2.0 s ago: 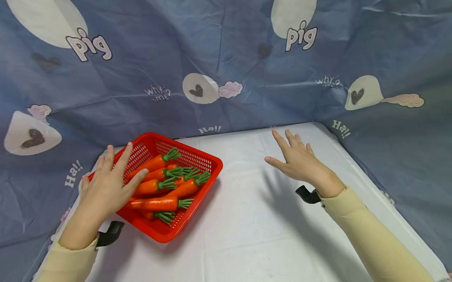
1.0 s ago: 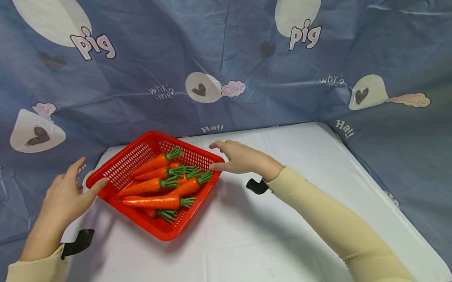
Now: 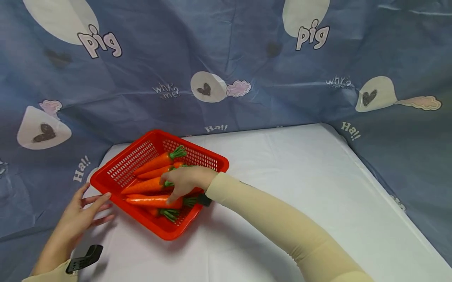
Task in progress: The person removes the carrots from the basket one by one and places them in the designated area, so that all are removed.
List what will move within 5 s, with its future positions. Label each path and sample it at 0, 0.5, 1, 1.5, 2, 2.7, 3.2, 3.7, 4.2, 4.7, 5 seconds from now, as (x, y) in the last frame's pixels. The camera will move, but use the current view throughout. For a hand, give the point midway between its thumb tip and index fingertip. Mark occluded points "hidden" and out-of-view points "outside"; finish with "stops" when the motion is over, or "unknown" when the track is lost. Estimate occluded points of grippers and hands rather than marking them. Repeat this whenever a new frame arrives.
orange toy carrot with green top: (161, 201) (159, 201) (157, 201) (156, 201) (156, 191) (159, 171) (172, 156) (194, 139) (219, 135) (235, 143) (240, 153)
right hand: (159, 195) (160, 202) (162, 202) (163, 203) (160, 197) (161, 180) (172, 164) (193, 146) (217, 140) (232, 149) (236, 157)

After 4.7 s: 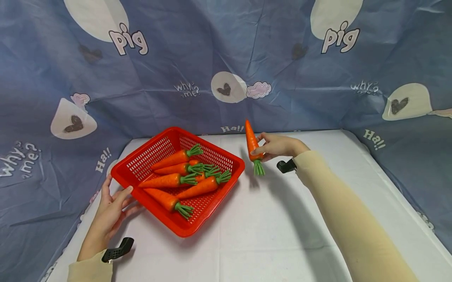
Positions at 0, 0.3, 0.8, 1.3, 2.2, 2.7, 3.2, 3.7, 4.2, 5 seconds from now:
orange toy carrot with green top: (253, 145) (256, 155) (255, 163) (255, 165) (257, 167) (258, 166) stops
right hand: (249, 150) (252, 159) (252, 167) (251, 169) (253, 169) (253, 164) (254, 157) (247, 147) (237, 142) (219, 138)

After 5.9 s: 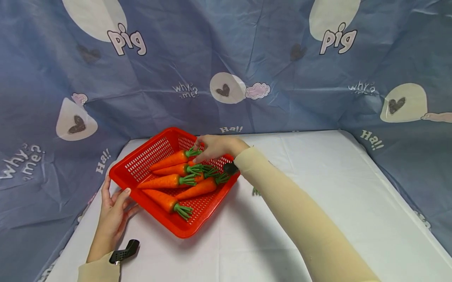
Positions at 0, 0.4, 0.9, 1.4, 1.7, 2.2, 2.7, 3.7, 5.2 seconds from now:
orange toy carrot with green top: (165, 182) (165, 182) (165, 182) (164, 185) (164, 185) (163, 187) (167, 185) (174, 177) (191, 156)
right hand: (190, 157) (180, 163) (160, 179) (160, 189) (163, 189) (162, 190) (167, 186) (174, 177) (189, 160)

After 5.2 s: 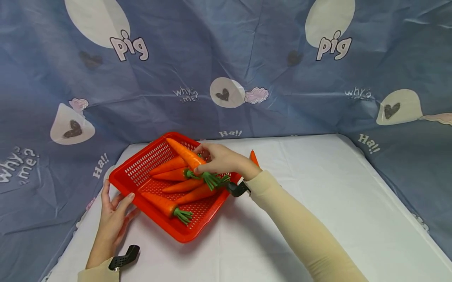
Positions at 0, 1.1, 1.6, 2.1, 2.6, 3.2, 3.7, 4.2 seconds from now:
orange toy carrot with green top: (191, 159) (211, 150) (219, 146) (228, 145) (236, 146) (249, 149) (262, 153) (269, 160)
right hand: (190, 163) (207, 153) (216, 150) (225, 149) (233, 150) (246, 152) (258, 156) (265, 162)

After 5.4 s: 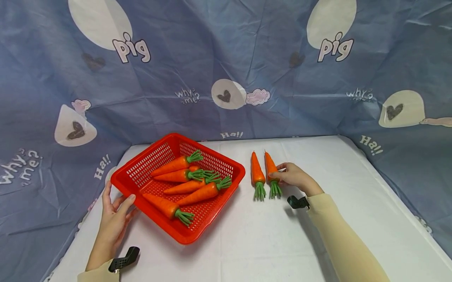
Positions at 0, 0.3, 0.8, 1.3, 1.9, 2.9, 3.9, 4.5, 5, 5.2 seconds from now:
right hand: (268, 173) (268, 175) (267, 175) (267, 174) (267, 174) (266, 173) (255, 151) (227, 147) (201, 147) (194, 148)

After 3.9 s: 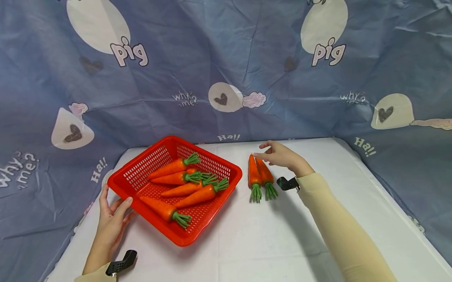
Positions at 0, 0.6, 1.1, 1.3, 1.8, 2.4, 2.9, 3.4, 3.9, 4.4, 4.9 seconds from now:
right hand: (252, 152) (224, 149) (198, 149) (192, 150) (180, 156) (173, 161) (178, 167) (179, 171) (180, 171) (181, 170) (185, 168)

